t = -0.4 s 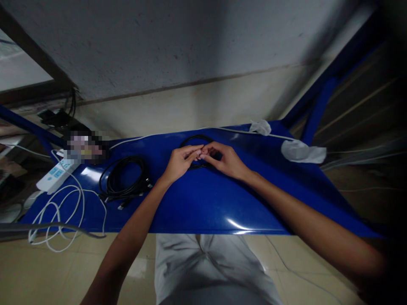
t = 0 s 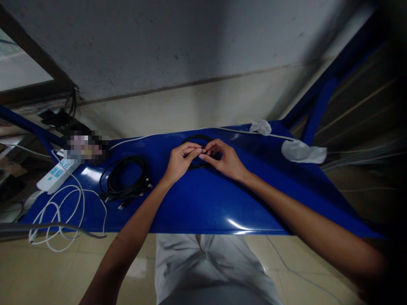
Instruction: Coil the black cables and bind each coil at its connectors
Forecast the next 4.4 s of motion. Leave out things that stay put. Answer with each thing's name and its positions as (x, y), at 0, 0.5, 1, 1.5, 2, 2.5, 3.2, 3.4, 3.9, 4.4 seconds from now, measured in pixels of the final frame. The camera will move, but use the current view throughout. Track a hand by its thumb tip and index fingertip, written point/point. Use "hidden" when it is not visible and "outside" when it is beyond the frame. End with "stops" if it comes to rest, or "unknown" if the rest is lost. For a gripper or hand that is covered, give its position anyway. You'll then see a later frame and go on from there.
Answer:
left hand: (202, 149)/(202, 148) (202, 149)/(200, 148) (202, 150)/(201, 149) (205, 174)/(201, 165) (202, 167)/(200, 165) (203, 162)/(202, 160) (204, 158)/(206, 156) (203, 156)/(204, 155) (200, 151)/(200, 152) (201, 152)/(202, 152)
right hand: (200, 156)/(205, 150) (203, 152)/(205, 153) (202, 153)/(204, 154) (204, 150)/(208, 151) (202, 159)/(203, 160) (205, 164)/(206, 163) (204, 159)/(204, 158) stops

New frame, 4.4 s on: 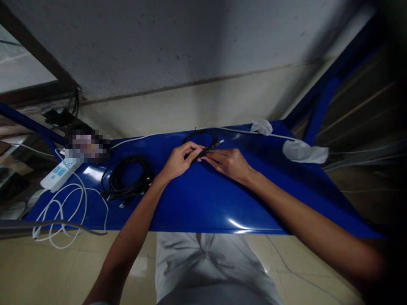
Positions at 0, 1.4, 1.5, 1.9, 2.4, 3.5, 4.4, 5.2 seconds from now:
left hand: (202, 151)/(203, 151) (205, 161)/(206, 163) (204, 162)/(206, 164) (206, 162)/(205, 163) (202, 156)/(204, 157) (205, 161)/(208, 161) (207, 161)/(208, 162) (203, 157)/(204, 159)
right hand: (204, 160)/(202, 158) (206, 168)/(209, 169) (206, 166)/(209, 167) (203, 165)/(206, 159) (203, 167)/(203, 163) (206, 166)/(206, 165) (210, 165)/(208, 166) (211, 165)/(210, 166)

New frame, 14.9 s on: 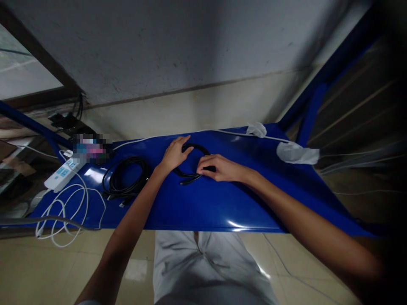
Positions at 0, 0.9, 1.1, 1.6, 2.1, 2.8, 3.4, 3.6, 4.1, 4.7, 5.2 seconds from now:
coiled black cable: (192, 161) (187, 167) (171, 164) (118, 177) (129, 174) (199, 165) stops
stack of coiled black cables: (128, 177) (128, 177) (128, 177) (128, 177) (130, 178) (199, 169) stops
left hand: (192, 147)/(193, 138) (187, 150)/(191, 151) (176, 147)/(180, 146) (128, 162)/(130, 160) (134, 162)/(137, 157) (199, 148)/(203, 145) (177, 148)/(182, 145) (182, 144)/(187, 141) (177, 143)/(185, 145) (161, 138)/(167, 142) (152, 137)/(156, 143)
right hand: (199, 173)/(197, 177) (192, 185)/(190, 184) (173, 184)/(173, 183) (109, 195)/(113, 195) (125, 197)/(126, 189) (197, 189)/(194, 181) (217, 147)/(212, 142) (213, 146)/(211, 143) (212, 137)/(207, 139) (231, 127)/(223, 136) (236, 124)/(229, 141)

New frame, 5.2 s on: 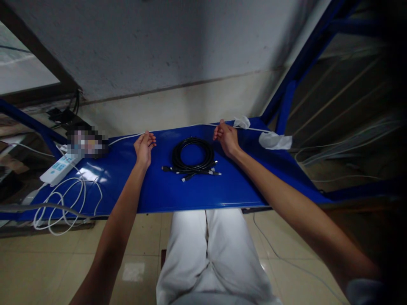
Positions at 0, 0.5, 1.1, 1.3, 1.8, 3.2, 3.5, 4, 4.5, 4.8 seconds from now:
right hand: (223, 115)/(218, 131) (221, 117)/(225, 135) (220, 118)/(230, 135) stops

